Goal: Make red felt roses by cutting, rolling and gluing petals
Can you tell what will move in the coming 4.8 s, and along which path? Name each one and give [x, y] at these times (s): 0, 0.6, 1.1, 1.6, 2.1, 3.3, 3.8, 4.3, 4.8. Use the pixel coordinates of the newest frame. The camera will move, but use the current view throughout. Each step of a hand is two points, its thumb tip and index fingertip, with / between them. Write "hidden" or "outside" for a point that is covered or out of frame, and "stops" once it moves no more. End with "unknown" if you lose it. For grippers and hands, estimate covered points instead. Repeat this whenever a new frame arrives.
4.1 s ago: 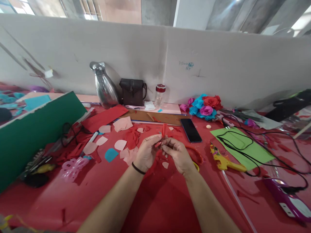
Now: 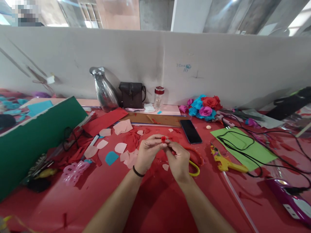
rolled red felt bud on a thin stick: [163, 139] [168, 150] [169, 149] [164, 133] [162, 132] [158, 130] [156, 129] [132, 125] [147, 126]
left hand: [168, 144]/[168, 143] [170, 146]/[172, 146] [168, 145]/[171, 146] [168, 144]/[167, 139] [165, 141]/[163, 140] [162, 138]/[161, 138] [161, 137]/[160, 137] [141, 127]/[137, 131] [152, 132]/[148, 137]
right hand: [165, 145]/[161, 144] [170, 146]/[164, 149] [170, 146]/[165, 149] [166, 144]/[162, 143] [162, 144]/[160, 146] [159, 145]/[158, 149] [160, 145]/[158, 150] [162, 145]/[160, 149] [164, 143]/[164, 148]

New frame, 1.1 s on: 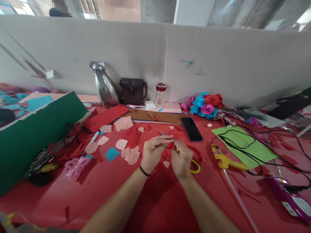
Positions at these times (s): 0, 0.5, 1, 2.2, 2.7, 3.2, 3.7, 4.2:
rolled red felt bud on a thin stick: [171, 146] [165, 130] [163, 129] [159, 127] [157, 125] [133, 122] [148, 122] [157, 127]
left hand: [170, 142]/[173, 143] [170, 141]/[168, 137] [167, 138]/[165, 137] [163, 135]/[163, 135] [162, 134]/[161, 134] [142, 124]/[138, 128] [153, 129]/[149, 133] [159, 134]/[158, 136]
right hand: [171, 143]/[166, 146] [167, 141]/[163, 140] [164, 141]/[162, 143] [160, 142]/[159, 146] [161, 142]/[159, 147] [164, 142]/[161, 146] [165, 140]/[165, 145] [181, 134]/[184, 125]

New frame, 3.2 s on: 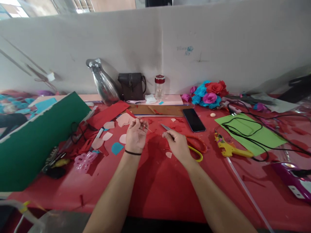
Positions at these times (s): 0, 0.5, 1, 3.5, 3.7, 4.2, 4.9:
rolled red felt bud on a thin stick: [132, 116] [147, 115] [157, 120] [154, 119] [155, 120] [154, 120] [143, 115]
left hand: [142, 117]/[138, 122] [153, 121]/[149, 126] [160, 126]/[158, 128] [156, 125]/[156, 128] [156, 126]/[156, 128] [155, 126]/[154, 128] [148, 123]/[145, 126]
right hand: [164, 134]/[163, 138] [166, 132]/[166, 137] [182, 125]/[185, 116] unknown

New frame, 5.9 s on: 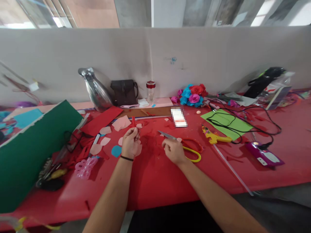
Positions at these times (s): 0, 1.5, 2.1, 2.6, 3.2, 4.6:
rolled red felt bud on a thin stick: [134, 122] [148, 128] [146, 128] [147, 129] [144, 130] [136, 129]
red felt petal: hidden [161, 137] [158, 135] [158, 139] [157, 136] [153, 134]
left hand: [139, 128]/[138, 130] [159, 139]/[159, 133] [156, 135]/[154, 136] [160, 138]/[158, 139] [157, 135]/[154, 138] [153, 133]/[148, 135]
right hand: [167, 146]/[162, 149] [165, 135]/[164, 135] [162, 140]/[160, 133] [161, 138]/[160, 140] [161, 136]/[162, 141] unknown

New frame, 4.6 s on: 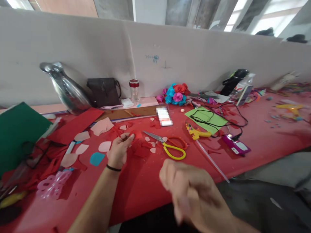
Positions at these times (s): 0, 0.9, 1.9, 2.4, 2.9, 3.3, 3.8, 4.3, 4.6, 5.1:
rolled red felt bud on a thin stick: [118, 133] hidden hidden hidden hidden hidden hidden [124, 132] [130, 131] [139, 129]
red felt petal: [138, 137] [150, 161] [149, 166] [149, 165] [152, 162] [152, 161] [151, 158] [140, 145] [139, 144] [144, 140]
yellow hot glue gun: [195, 133] [199, 138] [170, 163] [171, 161] [173, 159] [172, 159] [183, 157] [197, 135] stops
left hand: [137, 136]/[132, 138] [149, 161]/[146, 160] [150, 163]/[148, 161] [148, 166]/[149, 162] [148, 165]/[149, 162] [148, 165]/[148, 162] [148, 158]/[148, 158] [139, 142]/[140, 139] [141, 141]/[138, 136] [142, 139]/[140, 132]

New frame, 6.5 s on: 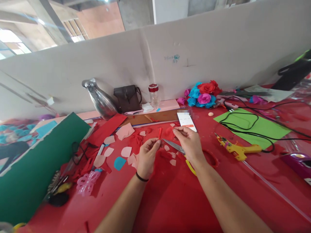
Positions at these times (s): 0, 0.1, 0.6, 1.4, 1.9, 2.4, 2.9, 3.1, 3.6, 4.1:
red felt petal: [170, 133] [170, 132] [169, 133] [167, 135] stops
right hand: [173, 129]/[173, 131] [173, 129]/[173, 131] [172, 129]/[172, 131] [170, 132]/[169, 134] [171, 133]/[169, 134] [169, 133]/[168, 135] [173, 132]/[168, 133] [167, 137]/[165, 136] [162, 141]/[161, 139] [163, 142]/[161, 140]

